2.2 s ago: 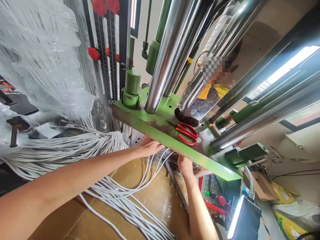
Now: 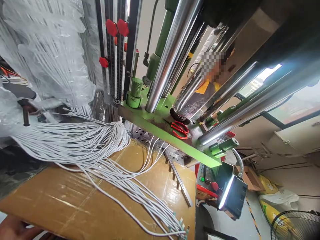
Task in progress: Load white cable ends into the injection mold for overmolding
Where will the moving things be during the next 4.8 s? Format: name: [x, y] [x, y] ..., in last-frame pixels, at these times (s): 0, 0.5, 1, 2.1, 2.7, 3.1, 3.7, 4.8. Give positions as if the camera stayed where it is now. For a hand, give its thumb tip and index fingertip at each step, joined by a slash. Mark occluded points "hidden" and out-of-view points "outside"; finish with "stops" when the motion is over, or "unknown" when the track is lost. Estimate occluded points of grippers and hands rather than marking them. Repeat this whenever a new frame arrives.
metal jig bar with pegs: [178, 179] [178, 179] [178, 179] [178, 179] [178, 179] [178, 179] [174, 170] [165, 189]
bunch of white cables: [150, 203] [150, 203] [150, 203] [147, 188] [139, 226] outside [133, 215] [143, 221]

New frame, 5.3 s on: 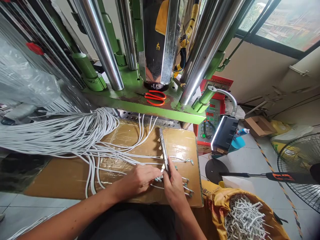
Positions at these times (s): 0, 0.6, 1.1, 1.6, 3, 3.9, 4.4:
bunch of white cables: [149, 177] [144, 166] [148, 168] [149, 170] [145, 164] [148, 167] [145, 163]
left hand: [152, 177]/[163, 177] [156, 166]/[159, 171] [152, 163]/[161, 163] [153, 163]/[164, 162] [154, 147]/[156, 143] [172, 161]/[173, 159] [156, 143]/[159, 144]
right hand: [165, 171]/[167, 155] [160, 174]/[166, 155] [159, 173]/[166, 155] [160, 172]/[166, 155] [160, 170]/[168, 154] [161, 170]/[162, 167] [160, 169]/[168, 155]

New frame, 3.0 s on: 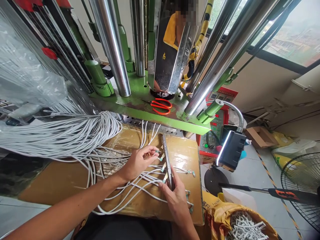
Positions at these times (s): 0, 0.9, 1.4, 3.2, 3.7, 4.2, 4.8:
metal jig bar with pegs: [167, 162] [168, 162] [167, 162] [173, 165] stops
metal jig bar with pegs: hidden hidden hidden [161, 114] [160, 116] [160, 118] [184, 155]
bunch of white cables: [148, 135] [148, 135] [148, 135] [145, 127] [142, 125] [133, 119] [160, 157]
left hand: [157, 156]/[159, 151] [174, 172]/[175, 169] [159, 151]/[161, 153] [149, 134]/[147, 120] [148, 129]/[149, 124] [136, 120]/[143, 122] [162, 158]/[164, 165]
right hand: [162, 181]/[170, 163] [162, 181]/[163, 178] [162, 180]/[170, 164] unknown

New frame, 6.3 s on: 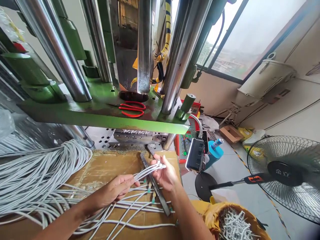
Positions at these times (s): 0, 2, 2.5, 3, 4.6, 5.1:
metal jig bar with pegs: [155, 185] [144, 146] [141, 139] [139, 134] hidden hidden
bunch of white cables: [133, 201] [131, 171] [129, 162] [128, 154] [119, 157] [119, 157]
left hand: [137, 177]/[138, 187] [126, 147]/[125, 135] unknown
right hand: [162, 155]/[154, 156] [149, 157]/[151, 146] unknown

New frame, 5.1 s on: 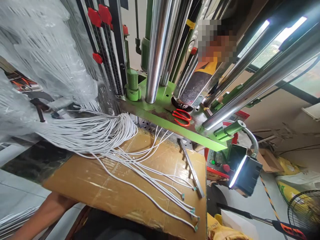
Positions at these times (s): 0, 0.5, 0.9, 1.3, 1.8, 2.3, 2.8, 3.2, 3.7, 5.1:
metal jig bar with pegs: [191, 168] [191, 168] [191, 168] [189, 159] [189, 160] [189, 160] [189, 160] [184, 153] [177, 169] [176, 170]
bunch of white cables: [162, 185] [162, 185] [163, 185] [165, 177] [165, 171] [160, 189] [153, 193] [153, 185] [156, 185] [154, 181]
left hand: [86, 186]/[87, 184] [88, 209]/[88, 212] [147, 177]/[158, 170] [154, 174]/[153, 173] [160, 176]/[155, 179] [167, 198]/[166, 204] [172, 199]/[168, 204] [168, 184]/[166, 183] [165, 189]/[167, 193] [164, 180]/[170, 180]

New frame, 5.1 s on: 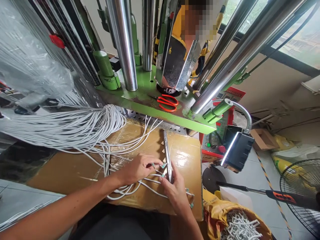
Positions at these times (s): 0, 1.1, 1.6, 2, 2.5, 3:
left hand: [156, 166]/[163, 166] [160, 163]/[164, 162] [158, 155]/[162, 157] [158, 154]/[163, 155] [155, 152]/[155, 144] [156, 153]/[159, 146]

